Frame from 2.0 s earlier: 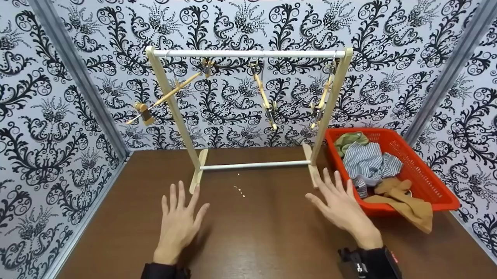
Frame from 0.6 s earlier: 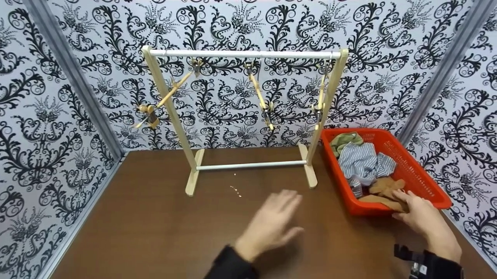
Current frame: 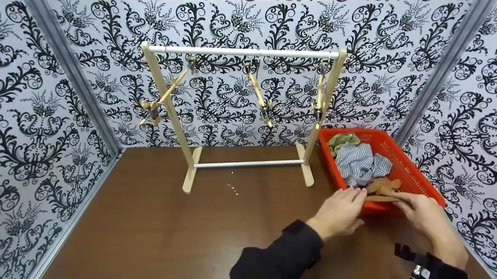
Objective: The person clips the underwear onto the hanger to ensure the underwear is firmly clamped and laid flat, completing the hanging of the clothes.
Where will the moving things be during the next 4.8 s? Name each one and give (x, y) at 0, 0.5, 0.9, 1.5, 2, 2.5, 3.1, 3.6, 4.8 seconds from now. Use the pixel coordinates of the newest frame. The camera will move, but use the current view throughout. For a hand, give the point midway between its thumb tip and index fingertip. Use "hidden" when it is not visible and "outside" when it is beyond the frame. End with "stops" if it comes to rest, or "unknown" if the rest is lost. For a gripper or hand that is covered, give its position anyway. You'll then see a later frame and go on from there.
brown boxer briefs with cream waistband: (383, 191) (381, 192) (383, 191) (362, 190) (323, 197) (274, 223) (263, 233) (258, 232) (250, 212)
left hand: (366, 207) (366, 194) (358, 184) (343, 145) (276, 176) (223, 209) (233, 219) (228, 205) (208, 188)
right hand: (392, 199) (396, 187) (406, 183) (373, 190) (290, 217) (237, 253) (296, 208) (292, 216) (294, 182)

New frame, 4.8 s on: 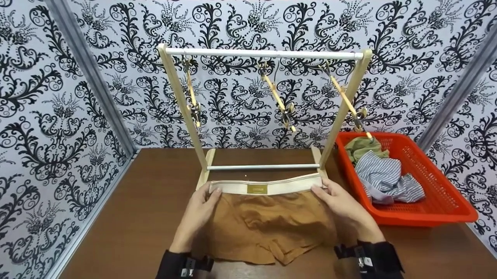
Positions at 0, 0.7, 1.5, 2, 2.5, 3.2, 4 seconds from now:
brown boxer briefs with cream waistband: (266, 219) (266, 237) (268, 237) (268, 237) (267, 242) (303, 249) (303, 249)
left hand: (222, 193) (227, 202) (249, 232) (251, 242) (251, 241) (252, 228) (292, 171)
right hand: (311, 188) (311, 204) (293, 233) (293, 241) (292, 241) (302, 210) (384, 137)

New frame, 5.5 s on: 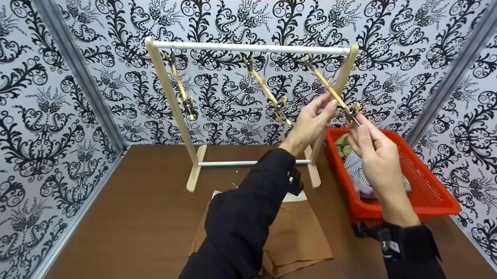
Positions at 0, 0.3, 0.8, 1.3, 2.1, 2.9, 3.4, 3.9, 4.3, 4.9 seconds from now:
wooden clip hanger: (331, 90) (332, 88) (330, 90) (326, 109) (295, 148) (273, 152) (260, 161) (263, 165) (265, 166) (261, 171)
left hand: (337, 98) (337, 96) (332, 95) (327, 104) (293, 139) (223, 153) (210, 155) (213, 159) (217, 163) (216, 169)
right hand: (361, 121) (359, 120) (353, 128) (343, 154) (331, 173) (316, 159) (305, 160) (306, 161) (306, 160) (300, 166)

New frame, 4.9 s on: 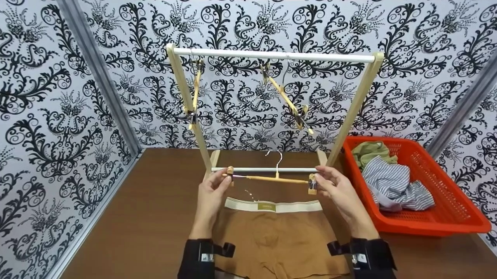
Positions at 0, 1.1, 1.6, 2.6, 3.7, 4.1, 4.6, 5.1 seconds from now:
wooden clip hanger: (276, 179) (277, 188) stops
left hand: (231, 176) (237, 191) (238, 192) (239, 191) (244, 194) (245, 197) (244, 199) (236, 199)
right hand: (317, 175) (307, 183) (307, 183) (305, 184) (304, 195) (302, 199) (298, 209) (297, 203)

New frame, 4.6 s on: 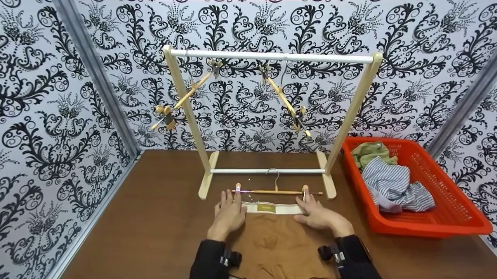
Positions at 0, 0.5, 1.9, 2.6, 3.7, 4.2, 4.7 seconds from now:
brown boxer briefs with cream waistband: (276, 241) (276, 241) (276, 241) (265, 241) stops
left hand: (243, 201) (235, 201) (234, 211) (233, 209) (232, 204) (237, 203) (237, 201)
right hand: (297, 211) (297, 204) (242, 194) (240, 195) (237, 195) stops

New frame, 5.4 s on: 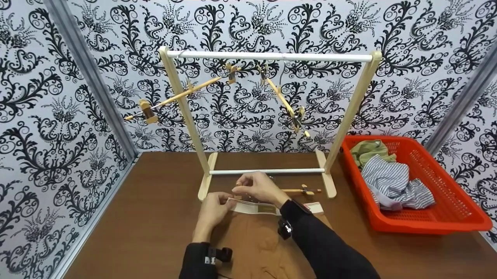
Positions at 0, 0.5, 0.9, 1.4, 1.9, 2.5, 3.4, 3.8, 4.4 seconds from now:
wooden clip hanger: (281, 191) (281, 190) (283, 189) (281, 192) (278, 195) (274, 198) stops
left hand: (236, 203) (235, 202) (235, 202) (234, 198) (232, 199) (230, 207) (229, 200) (238, 195) (284, 214)
right hand: (237, 192) (236, 192) (237, 191) (235, 193) (233, 196) (231, 201) (254, 189) (307, 191) (315, 210)

